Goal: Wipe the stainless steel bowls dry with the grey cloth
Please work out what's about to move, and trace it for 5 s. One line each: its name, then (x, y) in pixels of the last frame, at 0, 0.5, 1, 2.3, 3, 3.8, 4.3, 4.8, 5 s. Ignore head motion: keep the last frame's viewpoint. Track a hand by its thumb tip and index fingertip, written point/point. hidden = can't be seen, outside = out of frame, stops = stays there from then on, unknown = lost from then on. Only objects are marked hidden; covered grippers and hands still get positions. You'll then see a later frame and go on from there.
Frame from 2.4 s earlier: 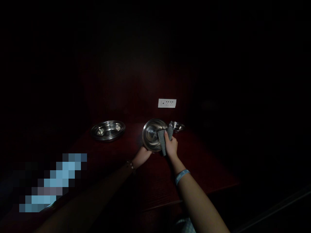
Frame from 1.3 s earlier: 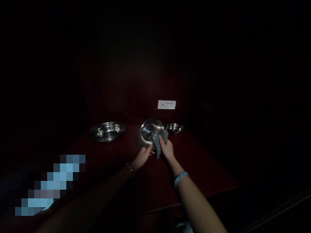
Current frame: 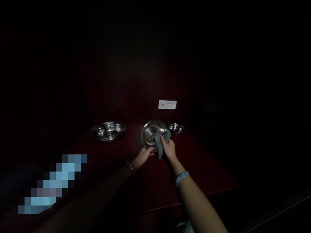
grey cloth: (162, 141) (165, 140) (161, 143) (167, 140) (170, 140) (166, 137) (167, 137) (169, 135) (170, 135)
right hand: (161, 135)/(160, 140) (165, 134)/(164, 138) (160, 137)/(159, 142) (169, 132)/(165, 138) (175, 133)/(172, 135) (170, 133)/(167, 134) (162, 137)/(167, 135) (166, 136)/(166, 135) (167, 135)/(166, 135)

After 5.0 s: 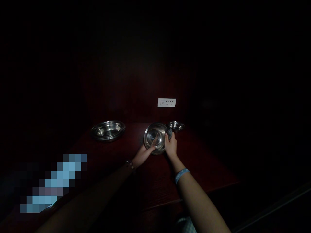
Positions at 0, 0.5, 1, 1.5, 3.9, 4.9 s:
left hand: (157, 145)/(156, 137) (156, 145)/(156, 138) (155, 144)/(155, 142) (153, 138)/(153, 143) (152, 142)/(150, 149) (151, 143)/(151, 148)
right hand: (166, 133)/(165, 133) (169, 132)/(166, 130) (177, 131)/(168, 131) (170, 130)/(160, 131) (165, 129)/(160, 128) (167, 129)/(162, 128)

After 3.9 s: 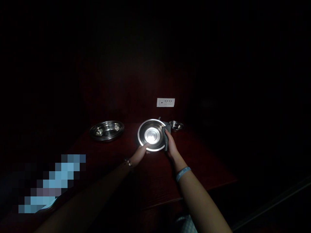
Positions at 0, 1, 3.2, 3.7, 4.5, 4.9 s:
left hand: (152, 142)/(150, 148) (152, 143)/(151, 147) (150, 140)/(150, 143) (149, 140)/(151, 142) (150, 140)/(151, 138) (150, 140)/(152, 138)

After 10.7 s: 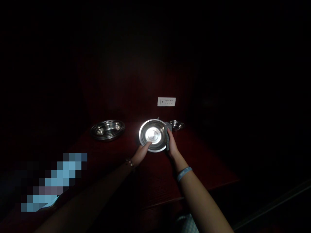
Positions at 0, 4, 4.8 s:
left hand: (151, 141)/(153, 139) (152, 143)/(152, 146) (149, 144)/(150, 146)
right hand: (167, 128)/(161, 127) (162, 131)/(160, 132) (163, 133)/(161, 133)

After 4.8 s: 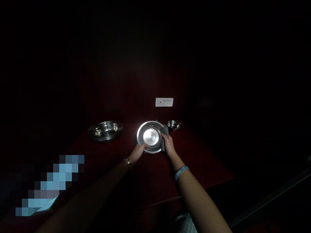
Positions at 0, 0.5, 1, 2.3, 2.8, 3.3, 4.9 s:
grey cloth: (164, 136) (165, 136) hidden (164, 138) (159, 138) (158, 138) (169, 131)
left hand: (148, 144)/(148, 146) (148, 144)/(148, 147) (150, 143)/(150, 147) (151, 139)/(151, 140) (150, 139)/(150, 139) (150, 139)/(150, 139) (154, 143)/(153, 140)

